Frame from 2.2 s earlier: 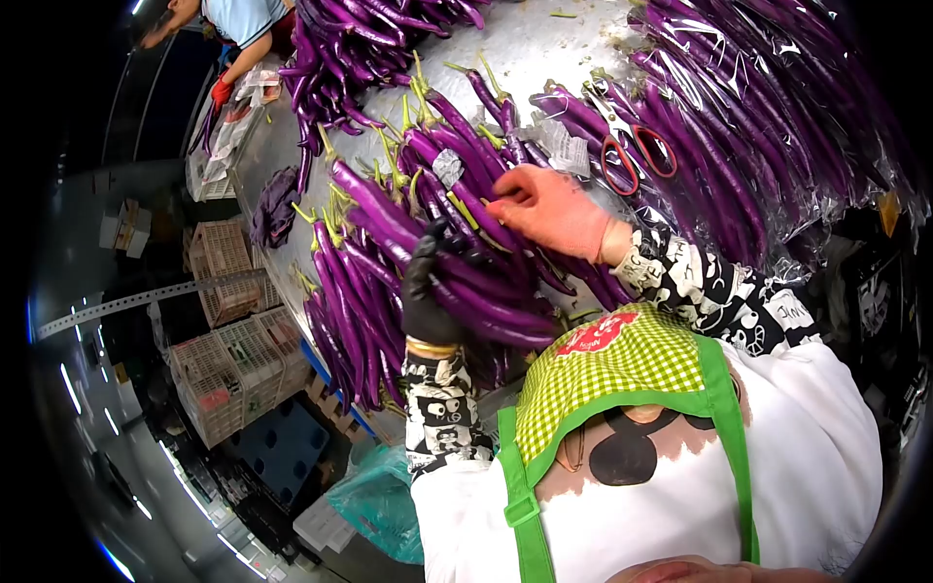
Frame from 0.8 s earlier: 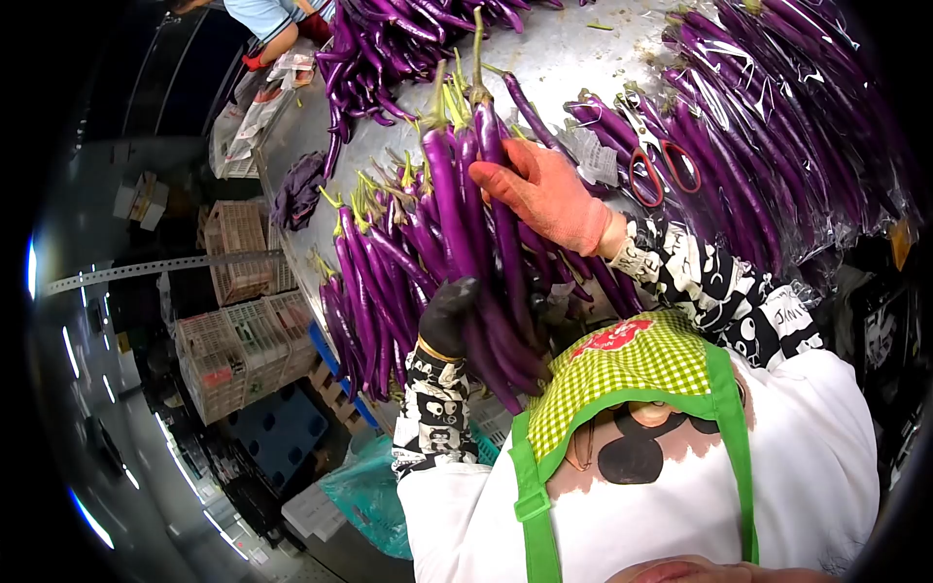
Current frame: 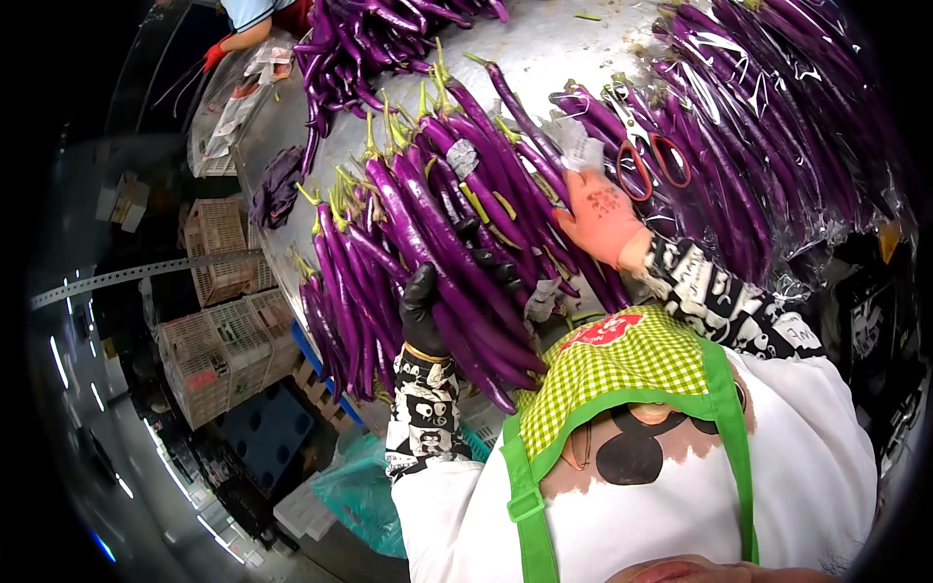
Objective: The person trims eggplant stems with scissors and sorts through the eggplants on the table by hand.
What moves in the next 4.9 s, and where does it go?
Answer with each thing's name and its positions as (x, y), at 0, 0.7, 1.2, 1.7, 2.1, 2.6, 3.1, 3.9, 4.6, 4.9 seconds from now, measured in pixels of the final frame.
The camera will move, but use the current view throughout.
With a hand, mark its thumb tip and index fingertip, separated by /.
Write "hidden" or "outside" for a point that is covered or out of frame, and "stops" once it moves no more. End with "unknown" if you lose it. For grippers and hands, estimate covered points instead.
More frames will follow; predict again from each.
red-handled scissors: (641, 149) (641, 149) (641, 149) (641, 149) (641, 149) (641, 149) (624, 141) (638, 129) (584, 271) (592, 275)
bunch of long purple eggplants: (452, 270) (463, 272) (460, 261) (458, 263) (464, 257) (447, 267) (448, 269) (424, 291) (451, 368) (446, 369)
scrap of newspaper: (576, 147) (569, 180) (565, 199) (518, 174) (486, 184) (485, 226) (478, 252) (532, 187) stops
left hand: (421, 268)/(472, 235) (416, 259)/(474, 236) (434, 280)/(450, 256) (412, 271)/(464, 233) (415, 270)/(456, 225) (413, 271)/(448, 222) (405, 269)/(437, 219) (418, 348)/(419, 308) (465, 445)/(463, 390) (462, 435)/(457, 382)
right hand: (558, 208)/(572, 180) (506, 258)/(531, 241) (569, 229)/(581, 196) (532, 211)/(505, 180) (493, 237)/(492, 195) (503, 293)/(495, 244) (599, 168)/(614, 119) (642, 153)/(646, 132) (578, 299)/(553, 273) (600, 302)/(588, 280)

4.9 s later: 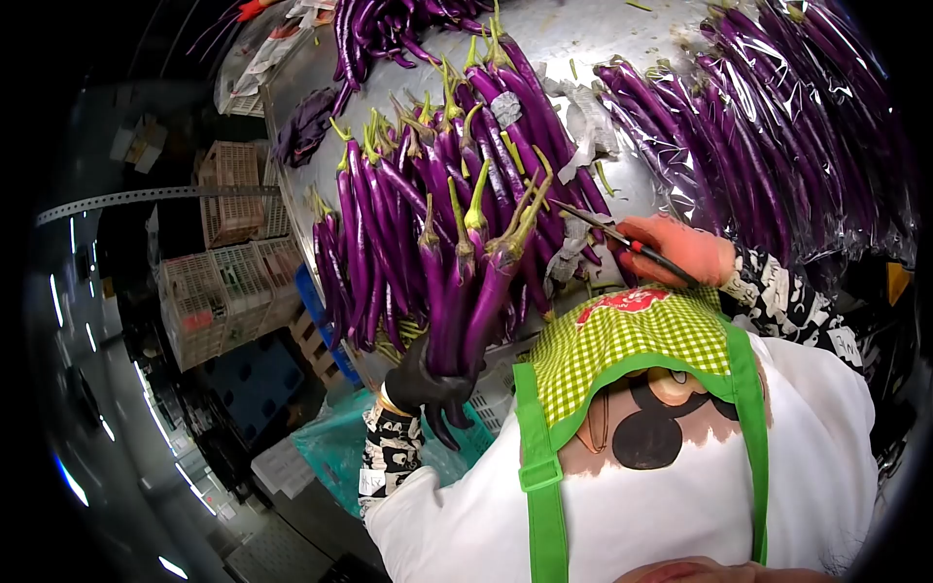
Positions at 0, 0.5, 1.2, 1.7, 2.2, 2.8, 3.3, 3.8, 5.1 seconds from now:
red-handled scissors: (624, 240) (616, 269) (614, 265) (608, 268) (622, 257) (622, 249) (591, 239) (666, 122) (693, 143)
bunch of long purple eggplants: (461, 318) (476, 308) (490, 306) (497, 308) (501, 311) (517, 315) (518, 315) (375, 247) hidden
left hand: (468, 390)/(470, 334) (481, 382)/(469, 334) (490, 380)/(478, 323) (493, 382)/(483, 321) (493, 387)/(487, 327) (501, 385)/(503, 323) (498, 388)/(499, 332) (383, 311)/(389, 256) (478, 196)/(387, 165)
right hand: (631, 266)/(620, 245) (615, 303)/(594, 280) (618, 285)/(604, 262) (623, 276)/(597, 248) (628, 274)/(619, 257) (631, 269)/(623, 247) (603, 262)/(593, 242) (679, 155)/(676, 112) outside

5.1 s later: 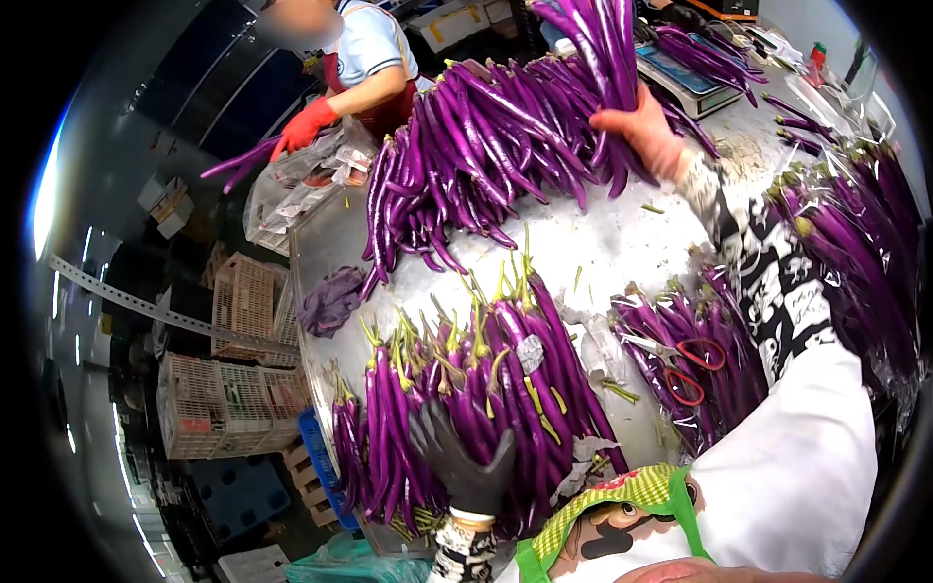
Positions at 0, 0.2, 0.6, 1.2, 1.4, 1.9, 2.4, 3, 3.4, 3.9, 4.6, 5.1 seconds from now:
bunch of long purple eggplants: (609, 58) (585, 33) (597, 89) hidden hidden hidden hidden hidden hidden hidden hidden hidden
bunch of long purple eggplants: hidden hidden hidden hidden hidden (497, 463) (505, 455) (531, 473) (523, 479) (509, 488) (468, 484) (470, 488)
left hand: (506, 434)/(436, 409) (519, 447)/(443, 428) (520, 441)/(436, 431) (524, 439)/(456, 421) (522, 437)/(446, 426) (476, 442)/(461, 410) (497, 427)/(502, 403) (506, 465)/(498, 426) (514, 476)/(516, 455) (487, 482)/(497, 465) (449, 486)/(457, 480) (468, 490)/(486, 481)
right hand: (592, 120)/(603, 81) (582, 80)/(599, 45) (601, 130)/(617, 98) (558, 363)/(569, 313) (552, 443)/(567, 388) (541, 471)/(541, 430) (518, 473)/(518, 443) (553, 430)/(532, 445) (540, 485)/(532, 472) (534, 491)/(522, 483) (531, 491)/(544, 465) (526, 476)/(531, 467)

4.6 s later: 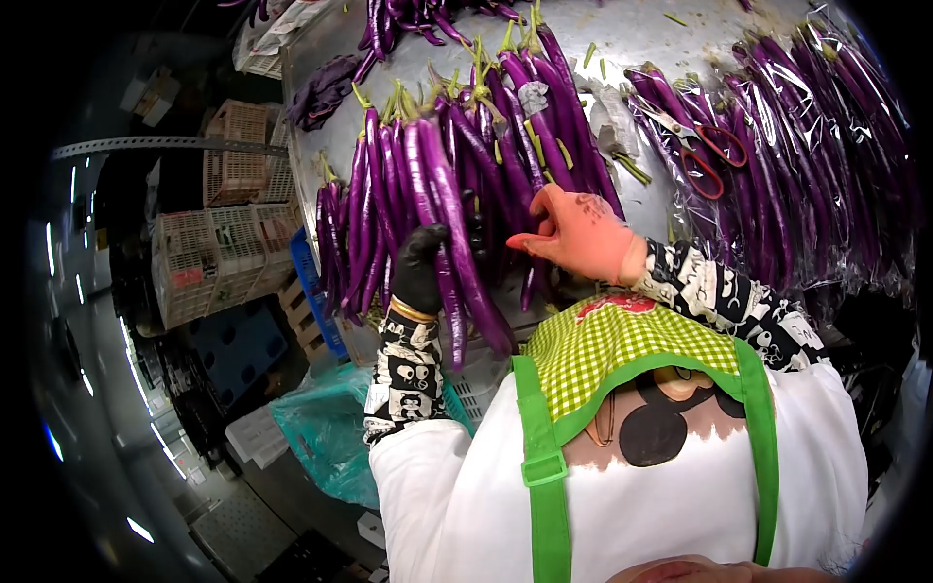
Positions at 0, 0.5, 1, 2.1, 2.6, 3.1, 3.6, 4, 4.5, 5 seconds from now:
red-handled scissors: (697, 149) (697, 149) (697, 149) (697, 149) (697, 149) (697, 149) (697, 149) (696, 138) (700, 153) (629, 187)
bunch of long purple eggplants: (449, 240) (450, 240) (454, 242) (428, 253) (430, 255) (437, 238) (433, 244) (431, 248) (427, 252) (435, 259)
left hand: (428, 243)/(436, 234) (448, 241)/(471, 233) (436, 237)/(456, 218) (404, 239)/(441, 209) (406, 239)/(445, 213) unknown
right hand: (522, 243)/(540, 215) (518, 214)/(524, 215) (478, 198)/(480, 180) (479, 161)/(491, 133) outside (508, 336)/(498, 325) (594, 217)/(575, 184) (696, 154)/(701, 116) (707, 176)/(709, 134) (615, 228)/(605, 182)

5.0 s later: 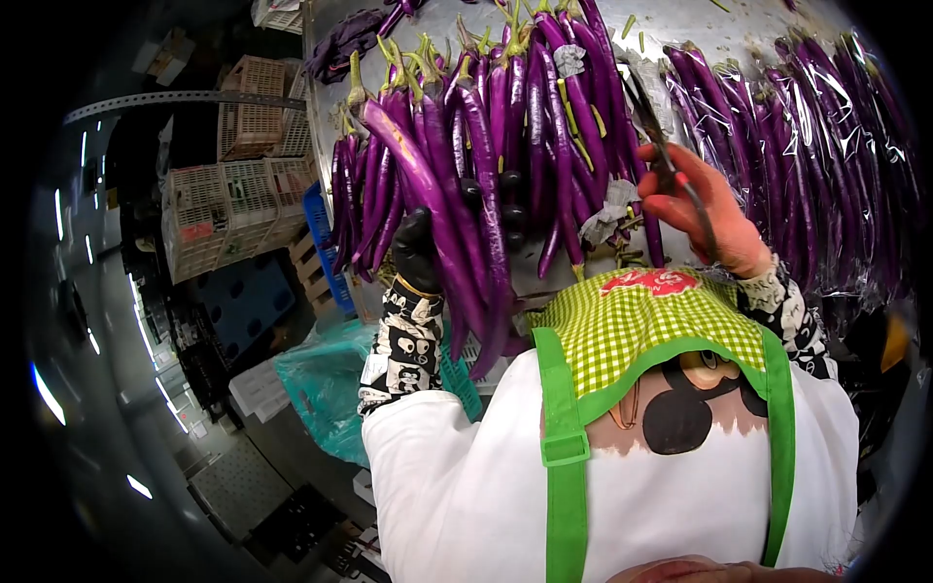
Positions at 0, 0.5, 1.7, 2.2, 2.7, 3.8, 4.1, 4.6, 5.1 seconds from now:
red-handled scissors: (666, 163) (631, 193) (646, 192) (628, 209) (646, 214) (646, 215) (624, 204) (624, 198) (627, 191)
bunch of long purple eggplants: (452, 219) (461, 240) (331, 187) (429, 181) (500, 198) (474, 186) (483, 194) stops
left hand: (410, 224)/(444, 207) (446, 270)/(459, 259) (339, 203)/(344, 194) (430, 237)/(420, 202) (496, 252)/(481, 206) (451, 223)/(430, 177) (454, 223)/(438, 177) (458, 229)/(442, 176) (460, 229)/(448, 175)
right hand: (649, 204)/(640, 155) (619, 212)/(607, 193) (640, 209)/(625, 195) (616, 234)/(606, 187) (639, 239)/(627, 200) (646, 241)/(628, 221) (618, 217)/(608, 227) (615, 213)/(615, 217) (628, 184)/(611, 217)

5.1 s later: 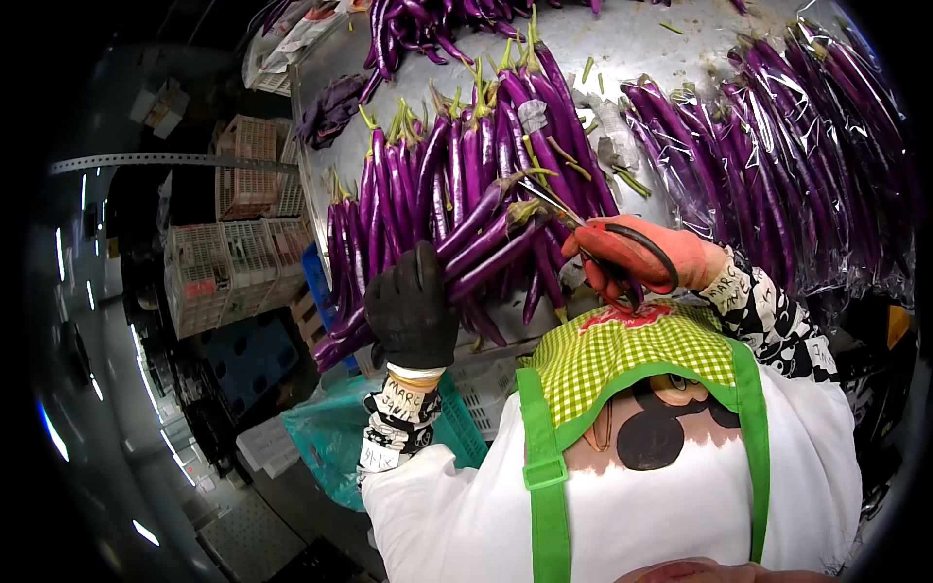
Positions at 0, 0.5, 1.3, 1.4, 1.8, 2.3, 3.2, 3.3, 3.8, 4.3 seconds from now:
red-handled scissors: (590, 236) (601, 241) (674, 171) (696, 148) (671, 158) (647, 174) stops
bunch of long purple eggplants: (464, 255) (468, 250) (419, 198) (363, 175) (440, 158) (513, 80) hidden hidden hidden hidden
long purple eggplant: hidden hidden hidden hidden hidden hidden (505, 175) (505, 175) (505, 184) (656, 130)
long purple eggplant: hidden hidden hidden hidden hidden hidden (480, 166) (480, 166) (480, 171) (477, 209)
left hand: (443, 288)/(426, 241) (450, 280)/(428, 235) (433, 249)/(395, 195) (411, 240)/(393, 199) (426, 142)/(456, 105) (559, 124)/(560, 99) (495, 218)/(469, 202) (510, 221)/(469, 201) (520, 222)/(487, 194) (448, 246)/(479, 222)
right hand: (583, 233)/(576, 263) (595, 233)/(591, 263) (676, 176)/(687, 159) (698, 167)/(710, 143) (664, 168)/(692, 141) (551, 223)/(568, 105) outside (563, 24)/(565, 6) (514, 215)/(536, 220) (605, 171)/(589, 151)

